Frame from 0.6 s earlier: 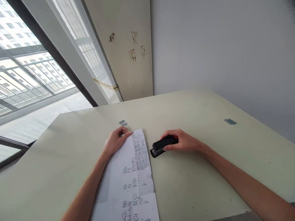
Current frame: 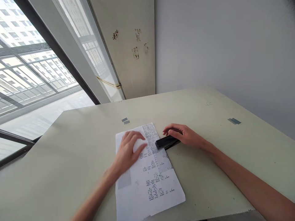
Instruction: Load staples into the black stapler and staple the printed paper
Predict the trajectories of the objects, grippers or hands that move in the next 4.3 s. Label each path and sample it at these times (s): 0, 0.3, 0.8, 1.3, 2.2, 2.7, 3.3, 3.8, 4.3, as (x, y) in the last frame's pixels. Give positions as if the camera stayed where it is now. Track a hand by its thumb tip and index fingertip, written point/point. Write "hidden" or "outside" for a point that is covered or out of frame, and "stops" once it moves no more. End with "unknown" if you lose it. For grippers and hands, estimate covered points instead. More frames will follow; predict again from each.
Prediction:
black stapler: (168, 142) (167, 144) (164, 144) (164, 146) (172, 142) (165, 147) (174, 147) (183, 130) (184, 127)
left hand: (145, 143)/(145, 141) (156, 181)/(159, 160) (162, 178)/(164, 157) (164, 177)/(165, 157) (162, 176)/(163, 154) (150, 180)/(154, 159) (110, 170)/(111, 151) (112, 167)/(113, 150) (133, 161)/(132, 144)
right hand: (168, 132)/(164, 134) (158, 128)/(156, 130) (150, 133)/(149, 132) (150, 134)/(150, 134) (153, 138)/(149, 129) (160, 144)/(159, 146) (172, 152)/(173, 145) (178, 129)/(180, 131) (180, 125)/(183, 128)

